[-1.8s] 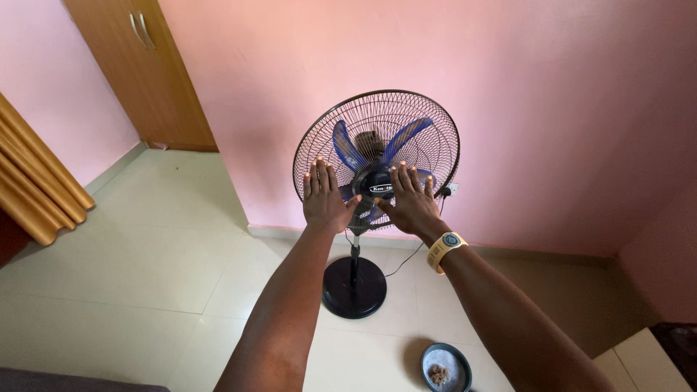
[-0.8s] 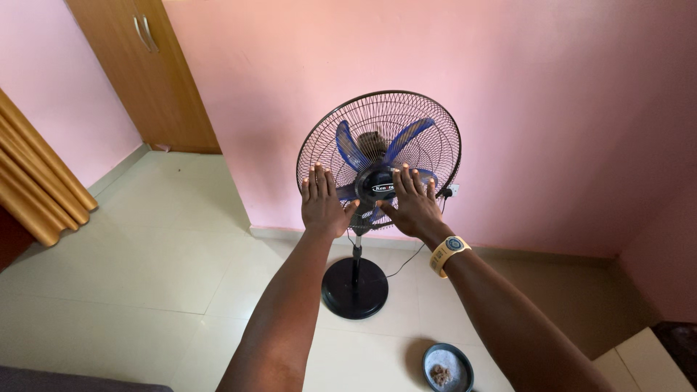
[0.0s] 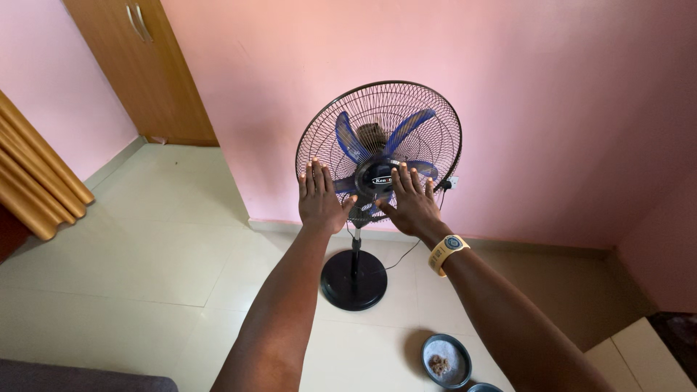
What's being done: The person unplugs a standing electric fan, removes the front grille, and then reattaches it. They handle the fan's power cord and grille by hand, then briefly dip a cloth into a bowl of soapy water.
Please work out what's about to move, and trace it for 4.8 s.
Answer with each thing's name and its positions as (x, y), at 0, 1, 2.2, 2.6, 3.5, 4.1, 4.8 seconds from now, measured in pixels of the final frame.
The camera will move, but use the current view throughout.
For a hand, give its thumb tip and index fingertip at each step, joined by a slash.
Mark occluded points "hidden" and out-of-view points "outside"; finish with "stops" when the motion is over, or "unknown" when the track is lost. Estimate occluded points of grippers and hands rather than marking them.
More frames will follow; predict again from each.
left hand: (355, 196)/(323, 165) (361, 199)/(331, 166) (386, 178)/(359, 138) (390, 173)/(371, 130) (384, 156)/(364, 112) (375, 155)/(351, 111) (368, 160)/(354, 107)
right hand: (374, 202)/(395, 169) (365, 208)/(384, 175) (377, 192)/(384, 152) (384, 186)/(385, 146) (383, 157)/(388, 124) (380, 156)/(391, 115) (382, 171)/(394, 129)

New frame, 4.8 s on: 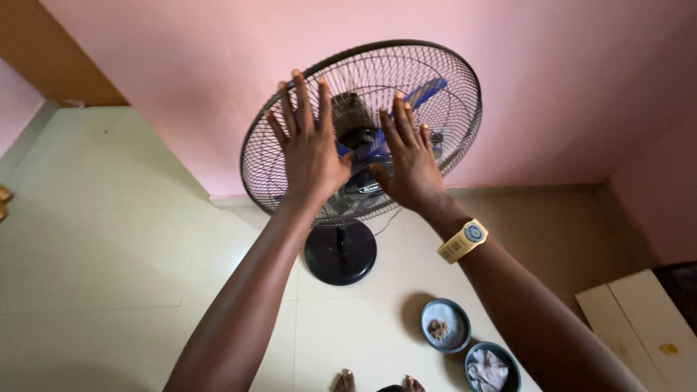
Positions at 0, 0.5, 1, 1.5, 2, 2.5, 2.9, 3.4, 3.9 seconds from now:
left hand: (350, 155)/(320, 80) (350, 168)/(322, 89) (356, 161)/(323, 90) (420, 152)/(394, 100) (471, 196)/(449, 159) (461, 256)/(451, 225) (476, 254)/(465, 227) (460, 161)/(439, 160) (437, 139)/(429, 118)
right hand: (372, 170)/(386, 108) (371, 179)/(385, 120) (389, 179)/(400, 121) (450, 192)/(461, 141) (481, 183)/(488, 141) (476, 165)/(484, 128) (471, 159)/(480, 127) (478, 156)/(484, 126) (473, 164)/(479, 136)

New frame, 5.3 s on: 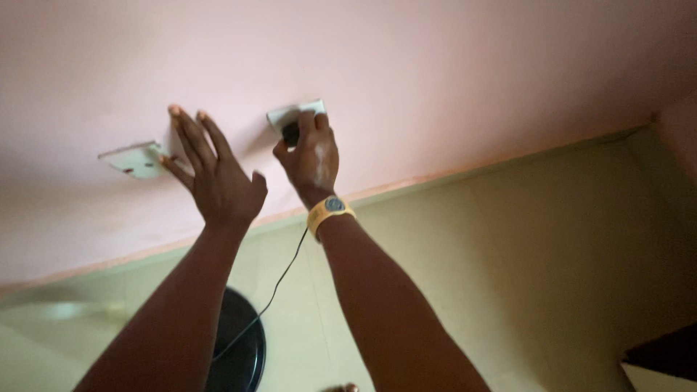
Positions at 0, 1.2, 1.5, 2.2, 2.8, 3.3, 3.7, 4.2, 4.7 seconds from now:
black power cord with plug: (302, 237) (290, 185) (294, 208) (296, 273) (223, 315) (152, 380) outside outside outside
left hand: (255, 172)/(197, 113) (292, 195)/(288, 196) (293, 218)/(294, 224) (300, 281)/(289, 270) (249, 333)/(231, 302) (173, 384)/(169, 361) outside outside/(54, 390) (16, 344)/(32, 330)
right hand: (282, 141)/(296, 119) (285, 189)/(302, 176) (300, 200)/(314, 189) (302, 258)/(315, 237) (217, 332)/(221, 301) outside/(159, 352) outside outside (32, 381)/(52, 364)

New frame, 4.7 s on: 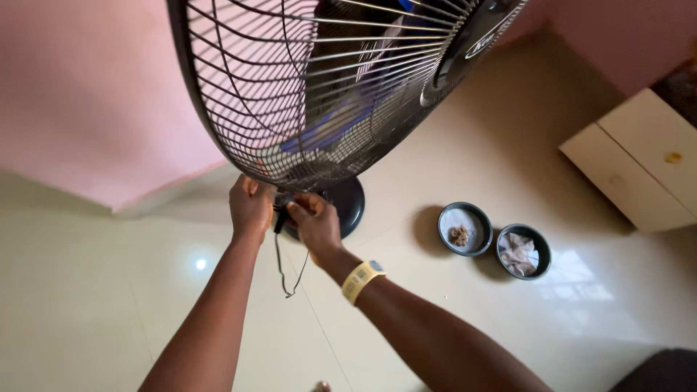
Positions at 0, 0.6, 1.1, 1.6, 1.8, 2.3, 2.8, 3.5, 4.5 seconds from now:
black power cord with plug: (279, 226) (262, 221) (270, 204) (289, 194) (290, 186) (274, 178) (284, 160) (289, 158) (306, 140)
left hand: (271, 173)/(270, 168) (268, 160)/(273, 160) (284, 150)/(292, 144) (323, 132)/(329, 139) (315, 127)/(320, 138) (302, 127)/(303, 135) (281, 126)/(302, 100) (291, 138)/(312, 95) (303, 113)/(324, 80)
right hand: (290, 204)/(289, 198) (272, 196)/(277, 195) (294, 188)/(286, 176) (310, 179)/(304, 167) (313, 173)/(307, 161) (305, 151)/(300, 134) (309, 141)/(295, 149) (305, 134)/(289, 143) (341, 121)/(328, 125)

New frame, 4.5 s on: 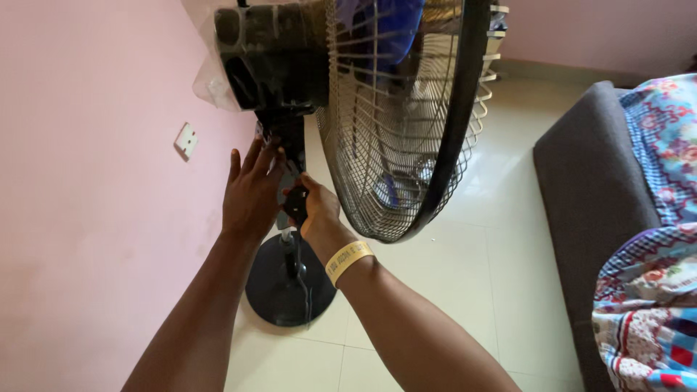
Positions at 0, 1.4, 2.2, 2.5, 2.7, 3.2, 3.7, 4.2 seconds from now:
black power cord with plug: (296, 206) (304, 268) (348, 261) (385, 247) (393, 235) (405, 220) (408, 187) (394, 174)
left hand: (280, 188)/(281, 150) (263, 188)/(279, 155) (325, 253)/(359, 255) (391, 264)/(387, 275) (393, 245)/(386, 263) (413, 198)/(416, 211) (386, 150)/(390, 156) (357, 189)/(357, 208)
right hand: (305, 172)/(296, 183) (311, 225)/(300, 245) (350, 237)/(346, 237) (392, 211)/(385, 218) (412, 199)/(409, 208) (413, 187)/(403, 188) (404, 199)/(397, 182) (391, 156)/(386, 170)

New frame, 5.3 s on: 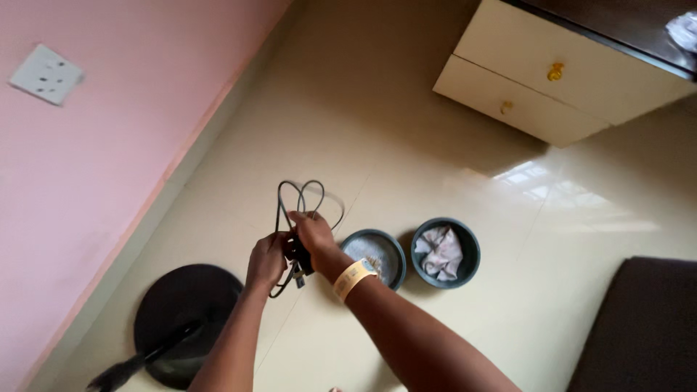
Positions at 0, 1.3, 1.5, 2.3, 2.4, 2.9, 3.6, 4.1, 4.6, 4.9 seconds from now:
black power cord with plug: (298, 234) (268, 195) (284, 207) stops
left hand: (282, 232)/(295, 236) (267, 233)/(239, 213) (259, 231)/(221, 221) (274, 257)/(258, 266) (285, 271)/(288, 280) (264, 317)/(273, 310) outside unknown
right hand: (292, 212)/(294, 221) (276, 222)/(297, 223) (282, 233)/(308, 229) (290, 245)/(294, 242) (294, 254)/(294, 253) (290, 293)/(281, 293) outside unknown

